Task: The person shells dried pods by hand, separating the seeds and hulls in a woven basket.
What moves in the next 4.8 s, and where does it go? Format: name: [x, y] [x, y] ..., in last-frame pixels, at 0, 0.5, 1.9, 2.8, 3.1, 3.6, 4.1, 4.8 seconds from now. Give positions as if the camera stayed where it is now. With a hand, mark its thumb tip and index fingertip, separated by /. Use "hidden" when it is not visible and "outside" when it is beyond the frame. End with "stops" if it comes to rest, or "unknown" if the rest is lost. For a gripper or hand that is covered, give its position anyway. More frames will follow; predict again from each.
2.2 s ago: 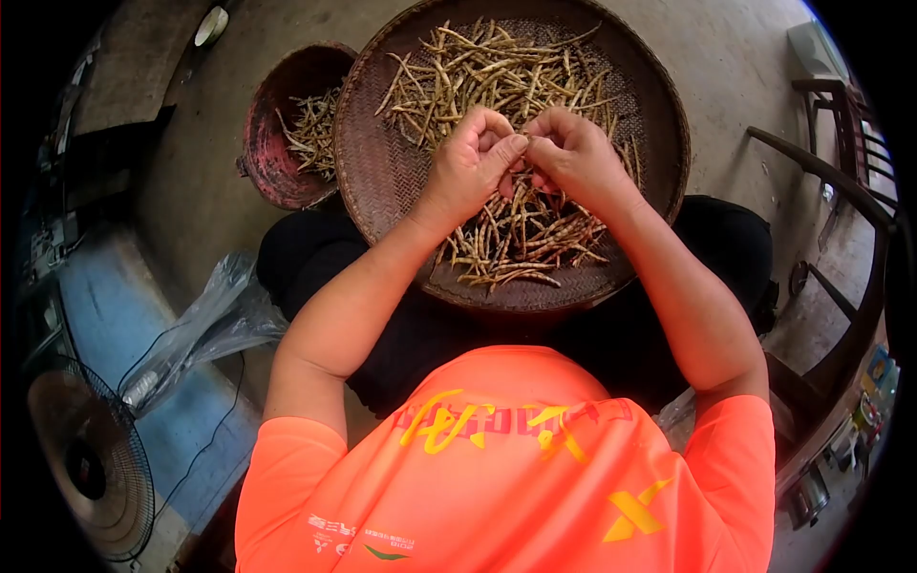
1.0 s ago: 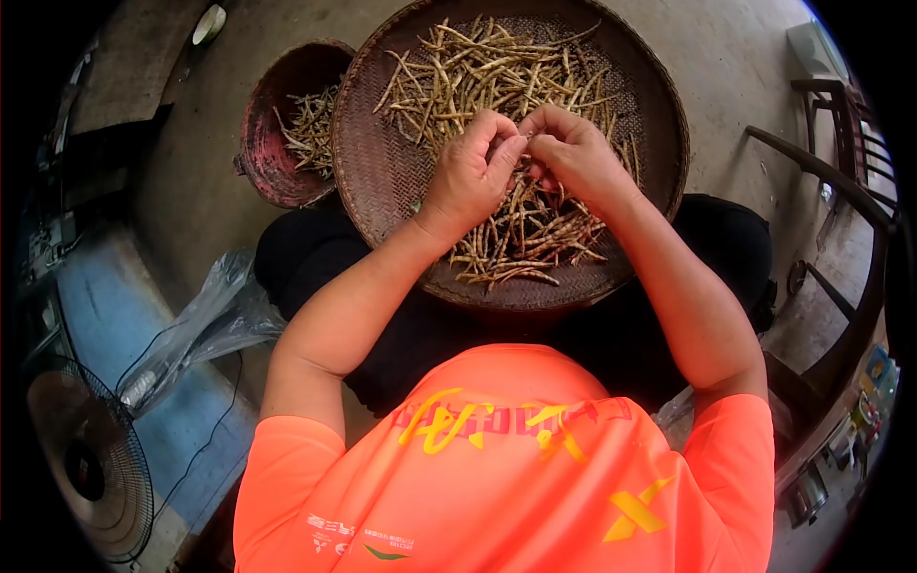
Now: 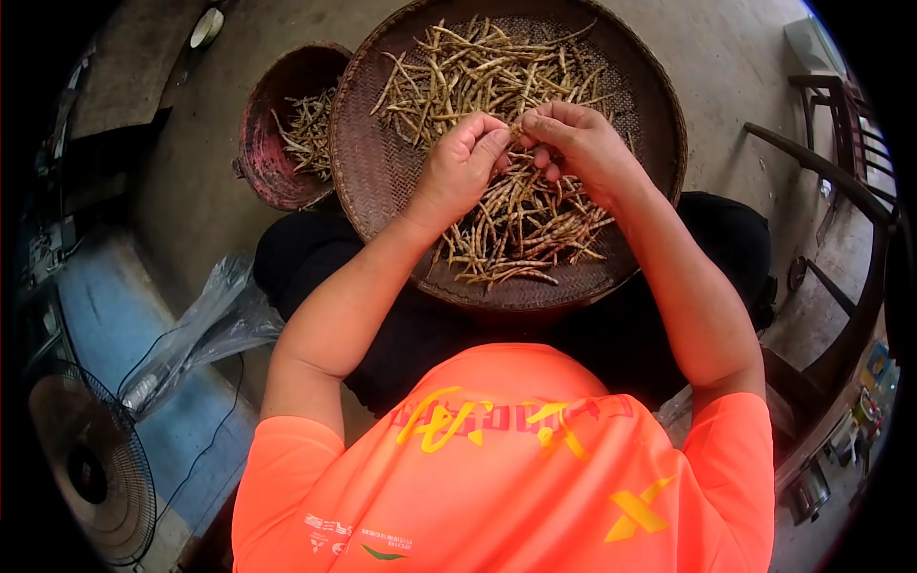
dried bean pod: [516, 132] [519, 133] [496, 144] [493, 154] [495, 157] [495, 156] [492, 156] [509, 154]
left hand: [508, 136]/[507, 139] [512, 135]/[508, 139] [484, 124]/[491, 127] [482, 121]/[488, 128] [486, 124]/[491, 130] [491, 121]/[493, 127] [488, 118]/[494, 127] [510, 132]/[514, 147]
right hand: [528, 117]/[526, 130] [530, 120]/[530, 133] [527, 135]/[531, 143] [524, 159]/[514, 148] [524, 155]/[520, 150] [518, 157]/[519, 151] [527, 149]/[527, 144] [520, 139]/[525, 145]

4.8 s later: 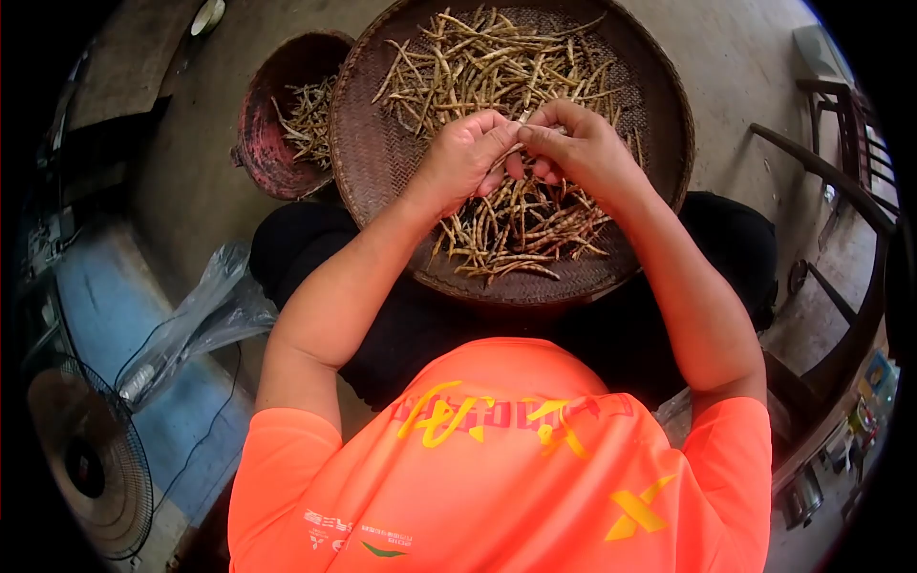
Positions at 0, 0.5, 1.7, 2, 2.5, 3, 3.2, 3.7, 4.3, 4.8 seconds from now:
dried bean pod: [514, 146] [517, 139] [473, 85] [270, 95] hidden hidden hidden hidden hidden hidden
dried bean pod: hidden hidden hidden hidden hidden hidden hidden hidden [468, 179] [558, 253]
left hand: [516, 124]/[519, 140] [511, 142]/[521, 141] [462, 116]/[469, 127] [279, 111]/[274, 110] [403, 124]/[396, 119] [432, 128]/[426, 125] [462, 125]/[460, 105] [455, 134]/[447, 125] [466, 182]/[459, 186] [544, 263]/[554, 265]
right hand: [526, 132]/[531, 137] [526, 129]/[530, 128] [540, 106]/[540, 98] [549, 112]/[546, 112] [593, 79]/[586, 79] [607, 104]/[598, 104] [622, 107]/[608, 105] [623, 127]/[614, 123] [589, 187]/[578, 182] [570, 245]/[554, 240]

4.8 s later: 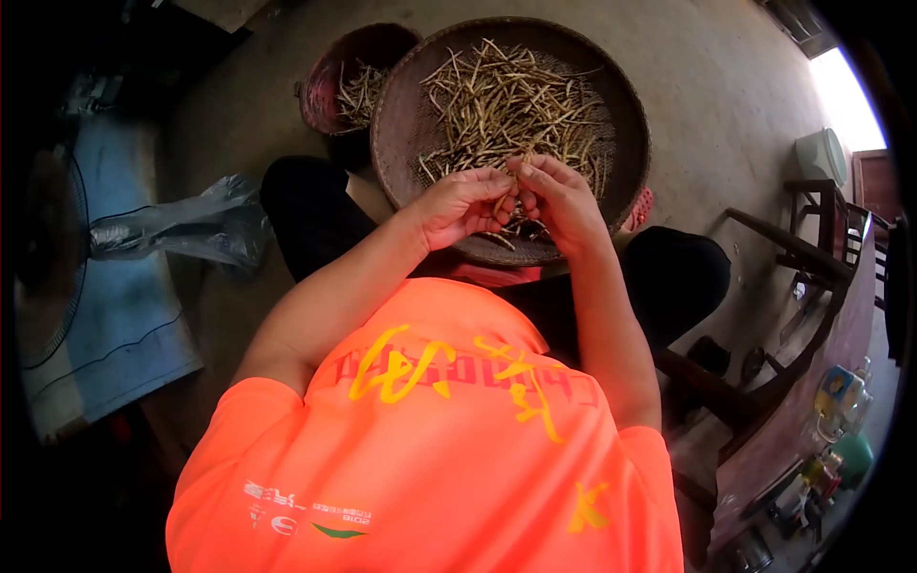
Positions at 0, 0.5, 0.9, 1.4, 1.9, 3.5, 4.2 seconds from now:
dried bean pod: [516, 175] [526, 163] [529, 157] [534, 152] [540, 155] hidden hidden
left hand: [504, 180]/[511, 189] [306, 249]/[308, 254] unknown
right hand: [525, 164]/[515, 167] [525, 161]/[525, 161] [535, 159]/[531, 154] [545, 154]/[536, 153] [554, 156]/[546, 154] [464, 323]/[470, 309] [464, 288]/[466, 284]

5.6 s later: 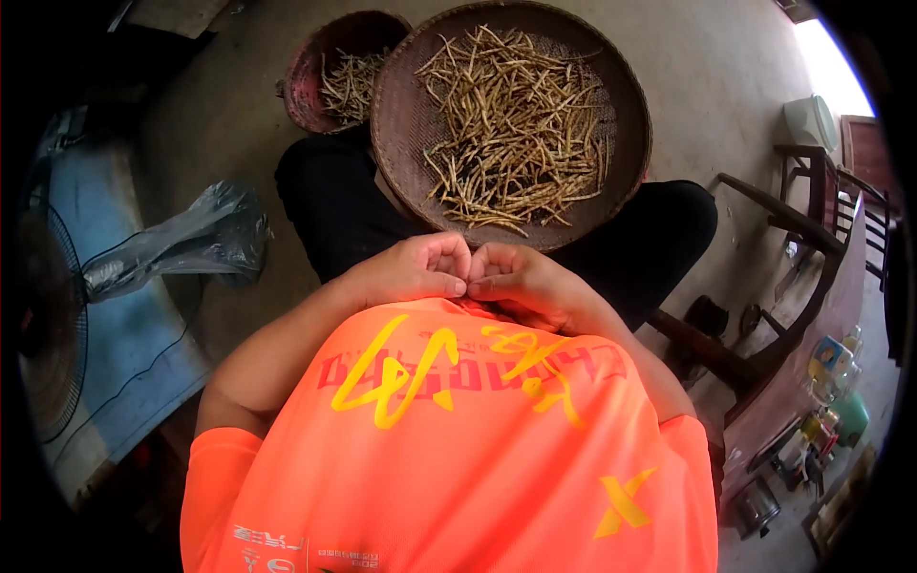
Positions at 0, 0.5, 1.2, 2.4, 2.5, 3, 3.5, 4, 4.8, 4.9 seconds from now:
dried bean pod: hidden hidden hidden [543, 166] [544, 162] [534, 162] [529, 170] [532, 164] [522, 164] [521, 164]
left hand: [468, 293]/[467, 277] [468, 306]/[474, 294] [480, 301]/[470, 283] [530, 170]/[532, 164] [534, 167]/[535, 167] [537, 174]/[535, 178] [533, 176]/[530, 186] [527, 162]/[520, 160] [517, 162]/[523, 161] [517, 161]/[525, 162]
right hand: [474, 287]/[477, 278] [547, 353]/[540, 325] [517, 305]/[532, 295] [559, 154]/[565, 139] [558, 152]/[560, 141] [540, 159]/[535, 161] [537, 162]/[530, 171] [530, 164]/[525, 173] [524, 162]/[523, 178] [523, 161]/[522, 177]

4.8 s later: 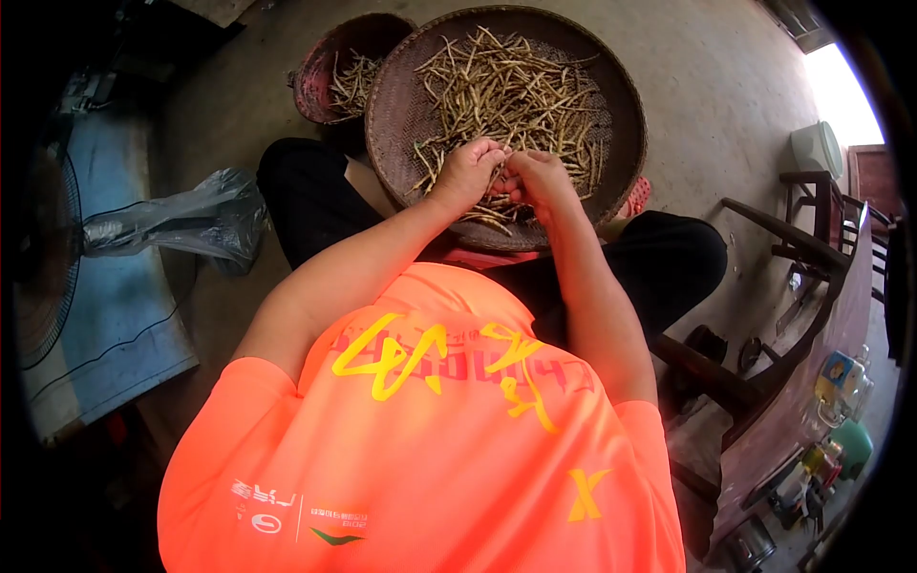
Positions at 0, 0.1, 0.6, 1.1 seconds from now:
left hand: [501, 152]/[508, 153] [501, 151]/[510, 154] [496, 150]/[503, 143] [495, 158]/[498, 168]

